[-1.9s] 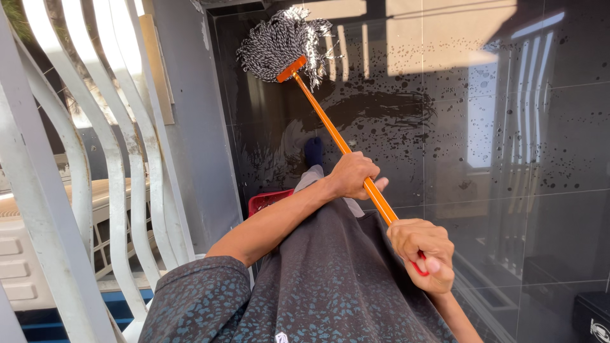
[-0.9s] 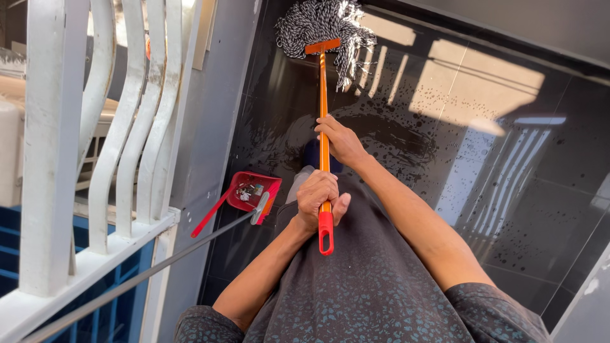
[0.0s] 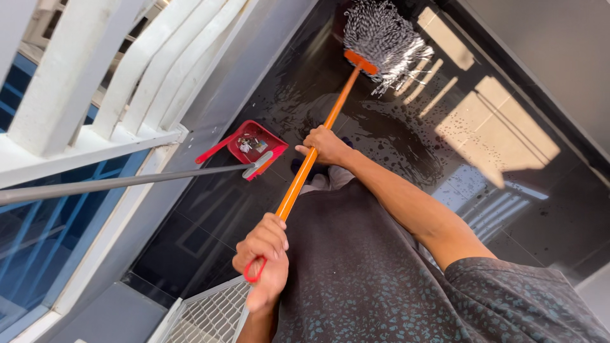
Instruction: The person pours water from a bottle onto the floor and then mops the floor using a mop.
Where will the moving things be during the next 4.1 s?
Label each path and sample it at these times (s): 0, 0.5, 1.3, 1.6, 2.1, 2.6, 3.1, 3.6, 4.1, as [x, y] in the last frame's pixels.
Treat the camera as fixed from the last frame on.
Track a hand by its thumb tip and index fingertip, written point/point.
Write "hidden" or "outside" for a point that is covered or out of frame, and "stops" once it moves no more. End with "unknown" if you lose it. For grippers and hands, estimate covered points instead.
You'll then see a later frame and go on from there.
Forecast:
string mop with orange handle: [335, 112] [281, 141] [306, 95] [284, 116] [332, 61] [294, 98] [260, 134] [293, 64] [283, 68]
left hand: [249, 303]/[273, 256] outside/[221, 320] [257, 235]/[264, 233] [212, 302]/[217, 294] [294, 192]/[294, 191] [242, 255]/[249, 249] [196, 323]/[200, 322] [244, 196]/[246, 197] [232, 191]/[237, 192]
right hand: [297, 150]/[313, 151] [260, 185]/[274, 184] [291, 134]/[304, 131] [257, 170]/[271, 166] [318, 107]/[322, 90] [273, 150]/[285, 144] [245, 193]/[251, 187] [286, 111]/[293, 104] [276, 111]/[291, 109]

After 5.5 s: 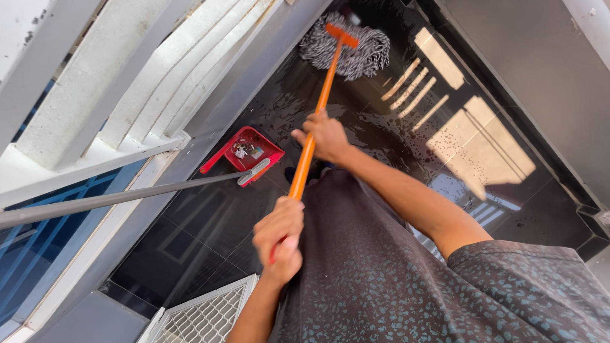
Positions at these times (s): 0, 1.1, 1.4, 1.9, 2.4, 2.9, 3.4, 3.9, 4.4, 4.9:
string mop with orange handle: [326, 90] [352, 52] [325, 77] [332, 82] [368, 40] [324, 95] [336, 70] [349, 47] [305, 100] [314, 85]
left hand: [295, 239]/[293, 235] [335, 167]/[331, 165] [294, 209]/[290, 207] [315, 226]/[304, 223] [357, 153]/[351, 153] [293, 241]/[291, 236] [323, 197]/[315, 197] [337, 145]/[330, 142] [236, 242]/[225, 236] [272, 224]/[264, 219]
right hand: [295, 135]/[311, 136] [331, 97]/[337, 88] [292, 129]/[307, 121] [305, 132]/[314, 132] [342, 88]/[348, 71] [283, 148]/[297, 145] [309, 120]/[317, 114] [333, 89]/[340, 78] [265, 129]/[285, 137] [282, 122]/[300, 125]

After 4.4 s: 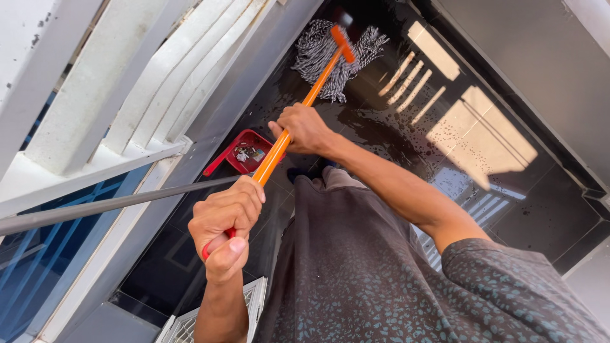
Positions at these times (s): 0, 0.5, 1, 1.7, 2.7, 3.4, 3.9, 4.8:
string mop with orange handle: [312, 95] [320, 80] [302, 104] [335, 59] [313, 88] [272, 131] [276, 113] [337, 57]
left hand: [249, 245]/[237, 238] [283, 224]/[274, 219] [262, 268]/[254, 262] [297, 202]/[291, 201] [289, 206]/[289, 202] [232, 313]/[229, 305] [219, 282]/[221, 281] [320, 167]/[316, 166]
right hand: [270, 127]/[290, 134] [287, 119]/[306, 121] [270, 160]/[282, 161] [297, 123]/[309, 115] [283, 128]/[296, 123] [254, 187]/[259, 181] [258, 177]/[261, 168] [319, 94]/[325, 88]

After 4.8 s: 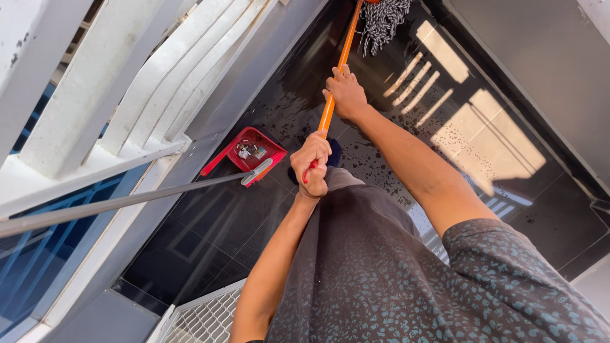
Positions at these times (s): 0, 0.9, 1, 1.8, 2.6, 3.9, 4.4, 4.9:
string mop with orange handle: [344, 57] [275, 129] [271, 134] [275, 137] [348, 46] [261, 151] [264, 144] [279, 118]
left hand: [324, 167]/[320, 166] [250, 275]/[245, 276] [247, 288]/[243, 285] [228, 313]/[229, 312] [325, 170]/[325, 171] [260, 297]/[254, 300] [232, 321]/[234, 314] [224, 289]/[228, 286]
right hand: [326, 95]/[331, 89] [244, 175]/[264, 170] [239, 184]/[260, 177] [249, 192]/[264, 191] [324, 104]/[330, 92] [245, 191]/[258, 188] [252, 188]/[261, 184] [264, 175]/[271, 166]

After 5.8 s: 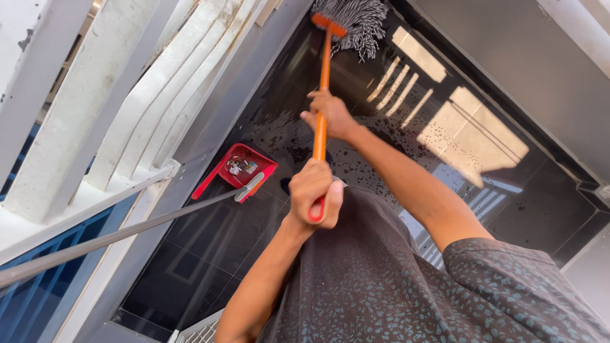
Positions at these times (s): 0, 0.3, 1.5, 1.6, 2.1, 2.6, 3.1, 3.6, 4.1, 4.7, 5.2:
string mop with orange handle: [325, 76] [283, 125] [354, 84] [345, 93] [289, 150] [328, 151] [386, 109] [370, 132] [332, 187] [360, 155] [394, 109]
left hand: [338, 179]/[327, 191] [285, 242]/[277, 258] [340, 188]/[335, 191] [327, 201]/[322, 202] [273, 280]/[266, 289] [306, 302]/[291, 307] [385, 213]/[379, 213] [371, 229]/[366, 231] [344, 305]/[332, 321] [351, 288]/[335, 291] [395, 216]/[385, 218]
right hand: [304, 115]/[317, 115] [254, 163]/[267, 162] [326, 128]/[339, 124] [314, 138]/[329, 136] [249, 196]/[271, 189] [283, 194]/[298, 198] [363, 143]/[366, 138] [331, 162]/[342, 161] [287, 223]/[302, 223] [320, 188]/[333, 192] [366, 140]/[372, 131]

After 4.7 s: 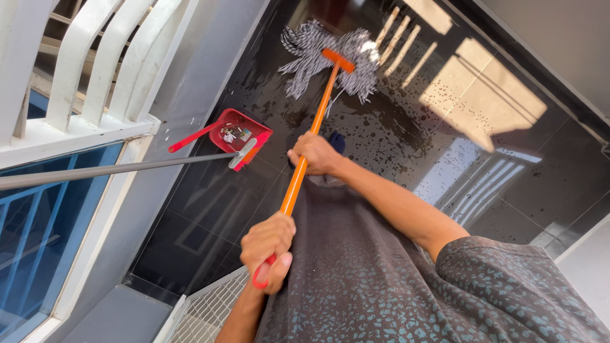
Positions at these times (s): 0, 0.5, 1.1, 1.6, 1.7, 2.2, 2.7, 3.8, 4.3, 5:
string mop with orange handle: [320, 112] [367, 59] [306, 125] [300, 98] [312, 96] [396, 120] [355, 106] [394, 125] [345, 104] [351, 101]
left hand: [289, 255]/[276, 259] [358, 179]/[347, 181] [309, 266]/[281, 271] [326, 331]/[296, 319] [333, 333]/[308, 315] [335, 174]/[328, 193] [342, 187]/[328, 208] [334, 163]/[326, 182] [327, 204]/[314, 220] [321, 193]/[312, 210]
right hand: [290, 154]/[305, 158] [346, 101]/[353, 90] [267, 170]/[285, 164] [245, 164]/[272, 159] [261, 142]/[286, 148] [347, 133]/[362, 145] [310, 122]/[324, 134] [349, 131]/[361, 145] [305, 120]/[318, 134] [306, 123]/[323, 134]

